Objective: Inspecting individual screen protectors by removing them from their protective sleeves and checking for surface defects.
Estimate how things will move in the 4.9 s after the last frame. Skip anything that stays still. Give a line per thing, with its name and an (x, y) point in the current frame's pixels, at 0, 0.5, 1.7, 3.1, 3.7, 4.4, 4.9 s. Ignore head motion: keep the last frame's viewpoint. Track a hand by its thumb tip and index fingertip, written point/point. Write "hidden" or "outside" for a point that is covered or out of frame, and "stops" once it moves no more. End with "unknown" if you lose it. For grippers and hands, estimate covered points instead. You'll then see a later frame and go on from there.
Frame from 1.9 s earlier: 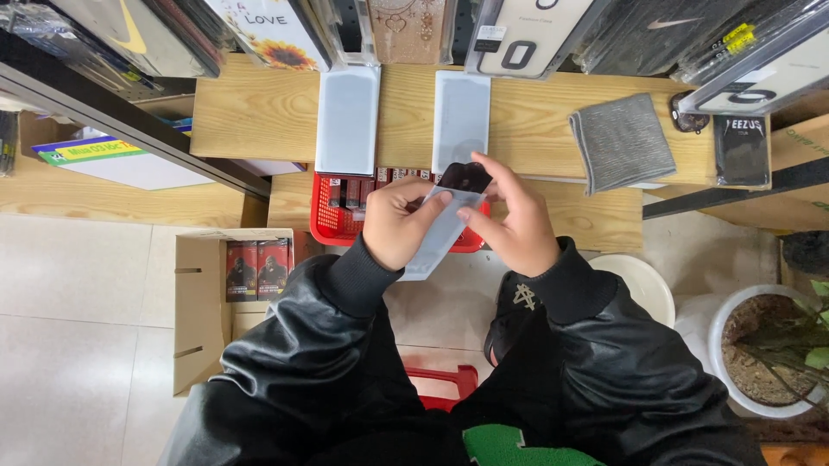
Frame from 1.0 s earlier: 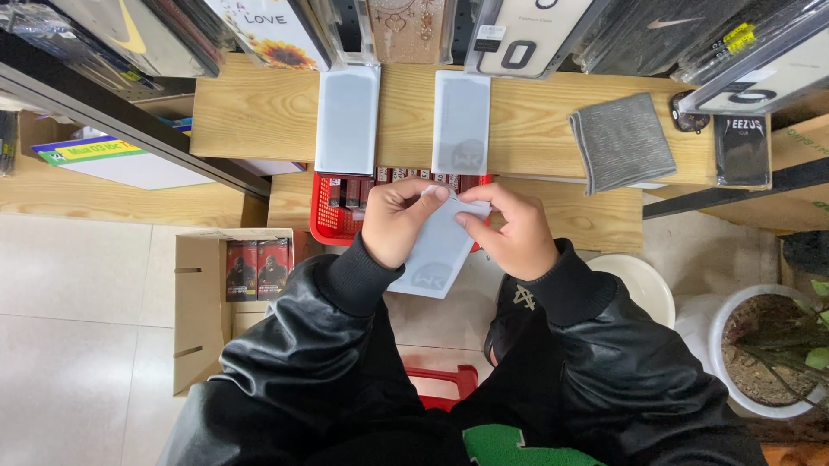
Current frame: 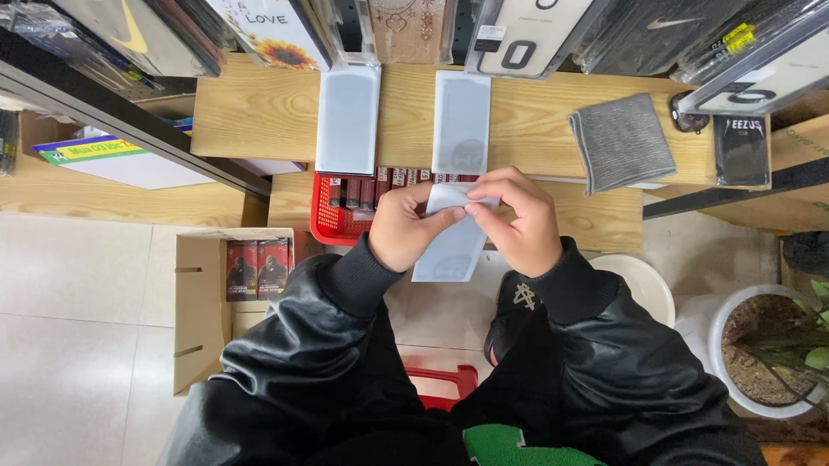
translucent white sleeve: (453, 236) (450, 229) (445, 216) (450, 261) (425, 219) (419, 159) (349, 122)
left hand: (471, 205)/(466, 195) (451, 188)/(452, 182) (429, 171)/(432, 184) (459, 201)/(454, 218) (368, 158)/(392, 187) (417, 151)/(414, 152) (346, 132)/(329, 113)
right hand: (470, 200)/(468, 195) (452, 213)/(455, 198) (444, 228)/(435, 241) (467, 208)/(469, 220) (433, 263)/(428, 274) (443, 229)/(441, 251) (442, 255)/(437, 248)

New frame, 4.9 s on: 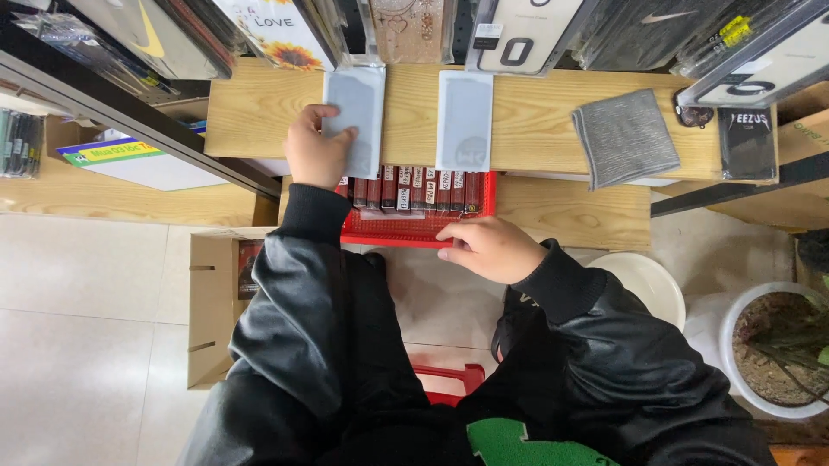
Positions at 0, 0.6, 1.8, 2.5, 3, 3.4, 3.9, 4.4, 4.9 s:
translucent white sleeve: (465, 122) (465, 122) (464, 120) (472, 122) (458, 130) (433, 146) (433, 200) (441, 231) (445, 229)
left hand: (352, 131)/(334, 114) (365, 136)/(336, 110) (454, 166)/(444, 140) (461, 176)/(457, 143) (456, 153)/(432, 123) (399, 133)/(385, 113) (390, 176)/(472, 168) (410, 182)/(488, 171) (435, 198)/(505, 202)
right hand: (444, 249)/(440, 243) (444, 250)/(439, 240) (486, 167)/(490, 168) (483, 165)/(489, 170) (477, 171)/(476, 181) (471, 199)/(465, 211) (441, 263)/(446, 282) (435, 287)/(449, 306) (440, 265)/(445, 265)

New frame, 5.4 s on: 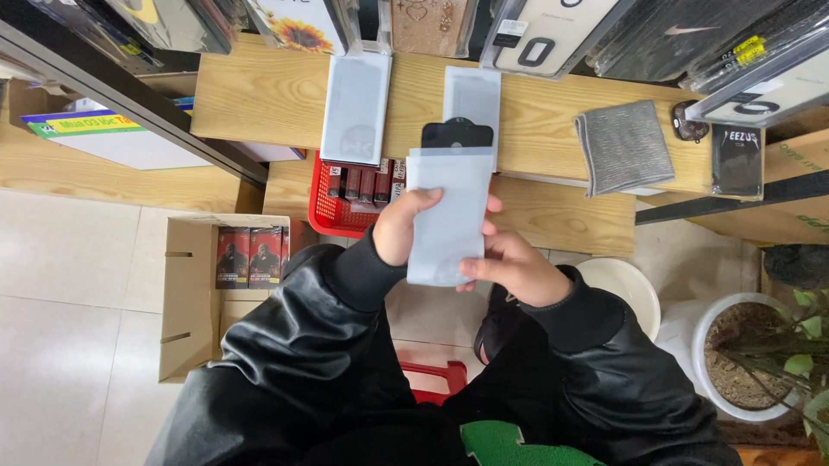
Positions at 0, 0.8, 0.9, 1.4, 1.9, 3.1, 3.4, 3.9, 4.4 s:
translucent white sleeve: (448, 217) (479, 298) (481, 300) (484, 309) (483, 313) (444, 278) (450, 256) (453, 255) (437, 238)
black screen protector with wing logo: (456, 151) (515, 233) (517, 233) (526, 237) (536, 236) (478, 274) (464, 251) (460, 251) (443, 233)
left hand: (444, 196)/(498, 205) (482, 272)/(532, 260) (485, 273)/(533, 262) (491, 285)/(540, 279) (493, 285)/(540, 285) (461, 219)/(510, 234) (436, 183)/(503, 211) (431, 193)/(475, 191) (399, 172)/(462, 175)
right hand: (458, 267)/(454, 268) (547, 237)/(494, 186) (555, 229)/(503, 190) (582, 209)/(523, 183) (611, 191)/(545, 169) (549, 199)/(500, 174) (527, 221)/(503, 173) (483, 241)/(482, 177) (455, 306)/(431, 246)

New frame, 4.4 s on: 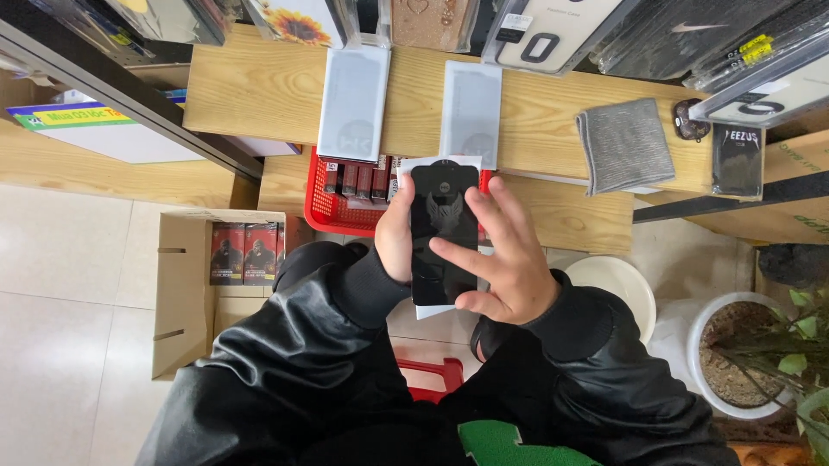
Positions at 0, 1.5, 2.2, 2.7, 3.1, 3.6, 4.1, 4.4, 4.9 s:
translucent white sleeve: (438, 238) (447, 252) (443, 237) (441, 235) (451, 250) (449, 266) (449, 267) (450, 264) (446, 256)
black screen protector with wing logo: (444, 233) (454, 255) (445, 228) (441, 226) (449, 250) (458, 266) (458, 269) (459, 265) (455, 253)
left hand: (400, 170)/(464, 174) (439, 192)/(480, 193) (419, 161)/(479, 186) (408, 166)/(471, 184) (431, 184)/(492, 196) (453, 199)/(491, 204) (470, 209)/(500, 199) (457, 200)/(491, 199) (442, 196)/(481, 195)
right hand: (457, 308)/(432, 247) (491, 256)/(488, 188) (439, 359)/(404, 303) (439, 359)/(403, 304) (451, 319)/(418, 260) (470, 286)/(452, 223) (479, 264)/(476, 193) (470, 268)/(463, 201) (485, 245)/(484, 180)

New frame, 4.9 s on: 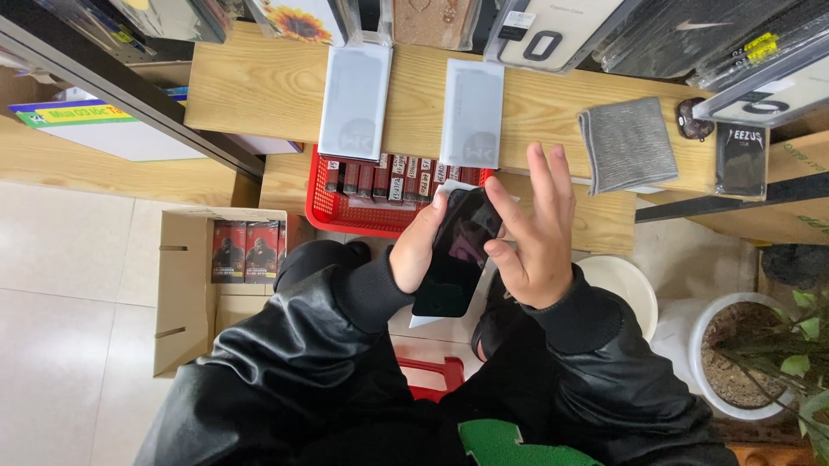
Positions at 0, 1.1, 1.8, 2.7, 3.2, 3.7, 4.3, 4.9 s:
translucent white sleeve: (447, 255) (451, 241) (419, 214) (409, 202) (407, 216) (409, 210) (409, 209) (406, 222)
black screen protector with wing logo: (456, 252) (454, 244) (417, 210) (413, 195) (422, 194) (413, 194) (409, 194) (422, 199)
left hand: (443, 195)/(483, 194) (425, 179)/(458, 182) (369, 153)/(454, 161) (352, 144)/(392, 117) (367, 151)/(389, 122) (349, 149)/(393, 125) (345, 149)/(395, 127) (366, 152)/(399, 133)
right hand: (486, 245)/(485, 179) (494, 258)/(495, 177) (490, 305)/(451, 228) (475, 335)/(443, 266) (466, 329)/(443, 270) (481, 303)/(455, 244) (486, 302)/(464, 240) (475, 317)/(448, 262)

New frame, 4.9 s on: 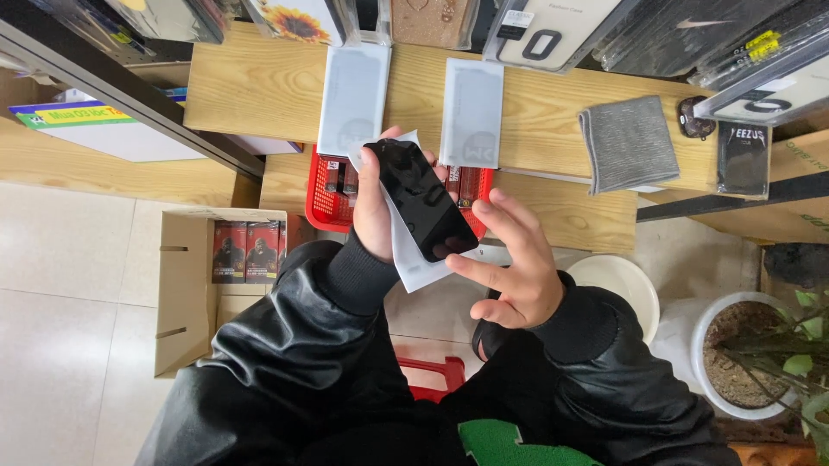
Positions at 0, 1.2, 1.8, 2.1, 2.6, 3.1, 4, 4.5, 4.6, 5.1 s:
translucent white sleeve: (405, 223) (426, 227) (436, 243) (441, 240) (441, 234) (437, 229) (432, 218) stops
black screen protector with wing logo: (421, 199) (447, 223) (462, 240) (467, 249) (465, 240) (467, 232) (530, 207) stops
left hand: (365, 152)/(398, 133) (441, 178)/(443, 150) (467, 205)/(473, 160) (494, 238)/(486, 164) (494, 232)/(474, 160) (483, 222)/(465, 152) (438, 194)/(444, 141) stops
right hand: (474, 319)/(447, 263) (465, 298)/(439, 247) (476, 272)/(460, 219) (492, 271)/(475, 210) (494, 230)/(500, 171) (466, 251)/(478, 181) (577, 214)/(517, 176) (582, 203)/(518, 181) (587, 206)/(520, 183) (588, 207)/(510, 186)

